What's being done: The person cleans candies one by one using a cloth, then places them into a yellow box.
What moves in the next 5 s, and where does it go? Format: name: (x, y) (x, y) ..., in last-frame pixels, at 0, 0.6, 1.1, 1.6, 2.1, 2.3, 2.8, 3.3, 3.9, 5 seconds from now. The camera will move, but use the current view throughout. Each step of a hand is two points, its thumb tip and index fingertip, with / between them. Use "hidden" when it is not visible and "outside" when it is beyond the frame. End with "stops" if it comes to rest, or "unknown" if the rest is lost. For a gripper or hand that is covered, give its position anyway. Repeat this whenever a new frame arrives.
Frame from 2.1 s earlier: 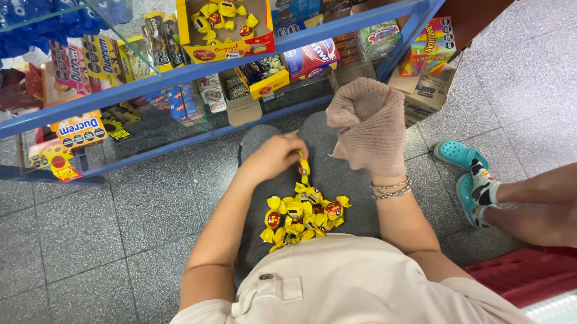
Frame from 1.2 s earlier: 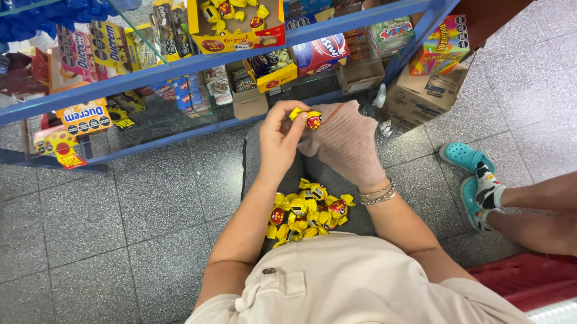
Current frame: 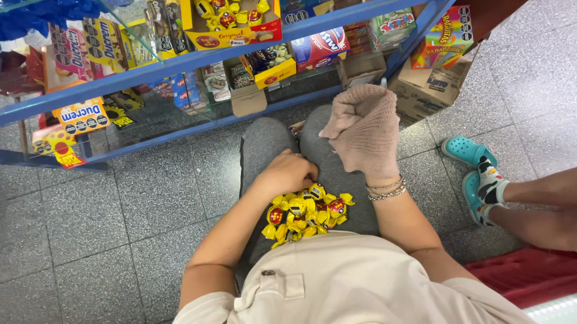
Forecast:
pinkish-beige cloth: (363, 129) (362, 126) (350, 135) (357, 139) (360, 133) (366, 129) (366, 129) (349, 138) (347, 137) (350, 133)
yellow-wrapped candy: (316, 191) (312, 150) (324, 113) (319, 114) hidden hidden hidden hidden hidden hidden
yellow-wrapped candy: hidden hidden hidden hidden (306, 192) (309, 188) (309, 166) (320, 102) (313, 106) (310, 114)
left hand: (313, 187)/(315, 187) (315, 163)/(316, 148) (321, 124)/(324, 117) (315, 125)/(307, 110) (283, 84)/(274, 64) (315, 198)/(314, 190) (304, 174)/(314, 160) (323, 114)/(322, 100) (326, 123)/(315, 105) (321, 122)/(315, 108)
right hand: (332, 119)/(371, 101) (339, 129)/(364, 103) (331, 144)/(340, 127) (335, 147)/(345, 123) (335, 124)/(360, 118) (366, 99)/(368, 112) (348, 119)/(373, 116) (316, 136)/(347, 112) (317, 130)/(329, 121) (325, 130)/(326, 129)

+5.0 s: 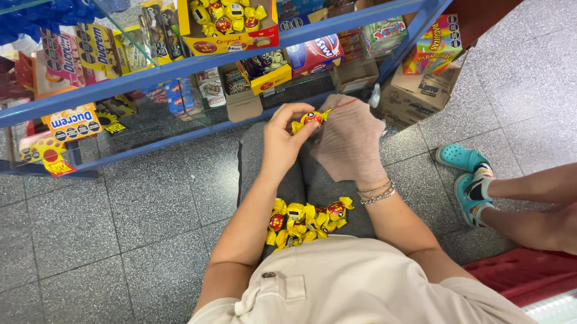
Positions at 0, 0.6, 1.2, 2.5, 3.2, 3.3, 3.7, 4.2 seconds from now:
pinkish-beige cloth: (349, 138) (355, 134) (355, 135) (350, 142) (334, 133) (340, 132) (335, 134) (327, 144)
yellow-wrapped candy: (311, 120) (231, 12) hidden hidden hidden hidden hidden hidden
yellow-wrapped candy: (336, 210) (336, 210) (340, 211) (328, 108) hidden hidden hidden hidden
yellow-wrapped candy: hidden hidden hidden (296, 209) (296, 209) (296, 209) (297, 216) (300, 119)
left hand: (320, 128)/(314, 114) (253, 30)/(227, 4) (341, 212)/(338, 205) (318, 134)/(322, 112) (277, 56)/(259, 35) (304, 123)/(300, 113) (304, 219)/(306, 214) (301, 126)/(298, 122)
right hand: (324, 135)/(326, 134) (332, 129)/(360, 114) (321, 136)/(349, 115) (323, 143)/(335, 129) (304, 134)/(300, 129) (308, 132)/(304, 126) (305, 136)/(301, 129) (304, 140)/(308, 132)

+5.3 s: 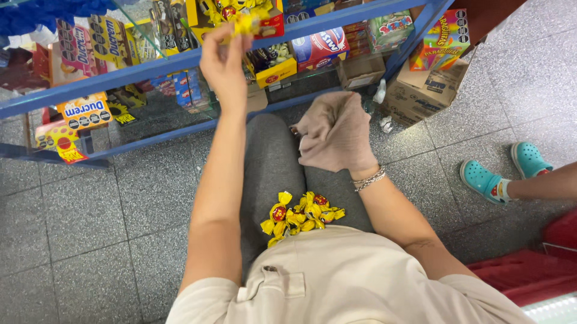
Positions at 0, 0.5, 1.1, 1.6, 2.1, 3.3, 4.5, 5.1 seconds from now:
pinkish-beige cloth: (335, 131) (337, 122) (340, 136) (329, 142) (329, 132) (332, 132) (337, 129) (330, 137)
yellow-wrapped candy: (279, 212) (277, 218) (282, 202) (314, 142) (303, 139) hidden hidden hidden
yellow-wrapped candy: hidden hidden hidden hidden hidden hidden (309, 200) (296, 124)
left hand: (239, 44)/(238, 36) (303, 205)/(305, 198) (290, 182)/(293, 175) (291, 126)/(297, 122) (315, 148)/(300, 115) unknown
right hand: (338, 114)/(324, 126) (310, 130)/(309, 124) (312, 147)/(306, 123) (299, 166)/(309, 124) (287, 166)/(301, 103) (345, 106)/(341, 99) (310, 118)/(318, 110) (296, 123)/(306, 115)

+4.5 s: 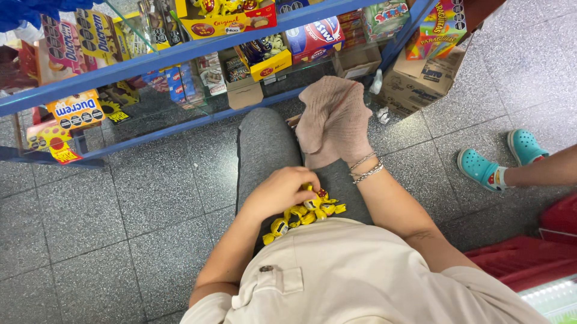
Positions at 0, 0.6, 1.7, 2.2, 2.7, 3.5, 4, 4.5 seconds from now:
pinkish-beige cloth: (334, 121) (327, 129) (324, 125) (324, 123) (328, 117) (330, 124) (328, 127) (331, 121)
yellow-wrapped candy: (308, 192) (294, 116) outside hidden hidden hidden hidden hidden
yellow-wrapped candy: hidden (318, 193) (318, 193) (320, 200) (285, 94) (292, 94) hidden hidden
left hand: (316, 199)/(317, 196) (302, 132)/(296, 111) (237, 7)/outside (319, 220)/(325, 197) (295, 113)/(282, 94) (300, 103)/(286, 89) (217, 14)/outside (233, 9)/outside
right hand: (307, 110)/(315, 102) (293, 116)/(303, 107) (326, 116)/(312, 120) (294, 133)/(300, 128) (307, 105)/(305, 104) (340, 97)/(337, 102) (314, 116)/(321, 115) (363, 109)/(358, 102)

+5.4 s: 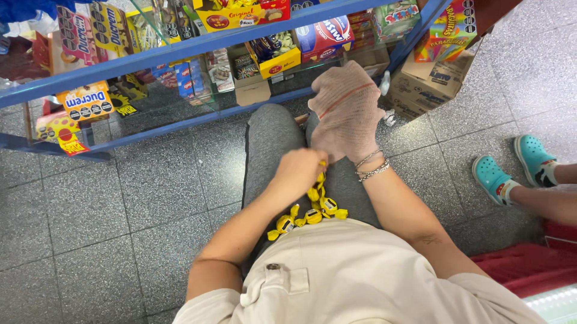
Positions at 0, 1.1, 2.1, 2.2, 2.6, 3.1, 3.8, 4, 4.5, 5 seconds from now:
pinkish-beige cloth: (346, 112) (335, 126) (336, 119) (339, 118) (339, 118) (336, 126) (344, 116) (342, 119) (341, 118) (334, 118)
yellow-wrapped candy: (321, 175) (315, 98) hidden hidden hidden hidden hidden hidden hidden hidden
yellow-wrapped candy: (314, 193) (314, 193) (317, 188) (317, 190) (316, 164) (308, 118) hidden hidden hidden hidden
yellow-wrapped candy: (285, 224) (285, 224) (285, 224) (285, 224) (285, 224) (285, 224) (285, 224) (285, 224) (274, 229) (267, 199)
left hand: (321, 173)/(319, 169) (307, 96)/(302, 93) (310, 200)/(322, 180) (312, 201)/(317, 189) (315, 170)/(320, 155) (313, 124)/(313, 121) (271, 59)/(253, 33) (306, 194)/(315, 187) (285, 235)/(291, 227) (271, 196)/(274, 181)
right hand: (333, 113)/(336, 110) (346, 127)/(344, 108) (331, 102)/(320, 97) (329, 101)/(321, 96) (316, 97)/(317, 97) (325, 114)/(326, 123) (350, 97)/(365, 84) (351, 100)/(361, 87) (343, 104)/(347, 92) (333, 116)/(332, 103)

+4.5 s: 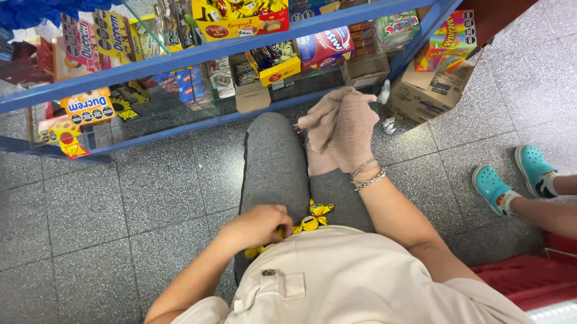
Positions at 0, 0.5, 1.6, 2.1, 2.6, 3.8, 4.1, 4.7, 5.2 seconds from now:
pinkish-beige cloth: (340, 130) (333, 129) (328, 136) (328, 137) (332, 128) (336, 124) (329, 129) (330, 134) (334, 133)
yellow-wrapped candy: (270, 239) (264, 210) hidden outside hidden hidden hidden hidden hidden
yellow-wrapped candy: (319, 209) (319, 209) (319, 209) (319, 209) (319, 209) (319, 207) (285, 133) (301, 121) hidden
left hand: (282, 245)/(288, 238) (268, 207)/(272, 192) outside (260, 5)/(248, 11) (288, 52)/(295, 53) (329, 215)/(332, 203) (293, 141)/(291, 126) (293, 121)/(291, 114) (271, 67)/(255, 53)
right hand: (342, 117)/(346, 104) (332, 127)/(331, 115) (306, 131)/(305, 140) (315, 117)/(315, 116) (363, 118)/(358, 106) (312, 144)/(326, 115) (308, 151)/(316, 130) (319, 138)/(324, 122) (337, 115)/(351, 108)

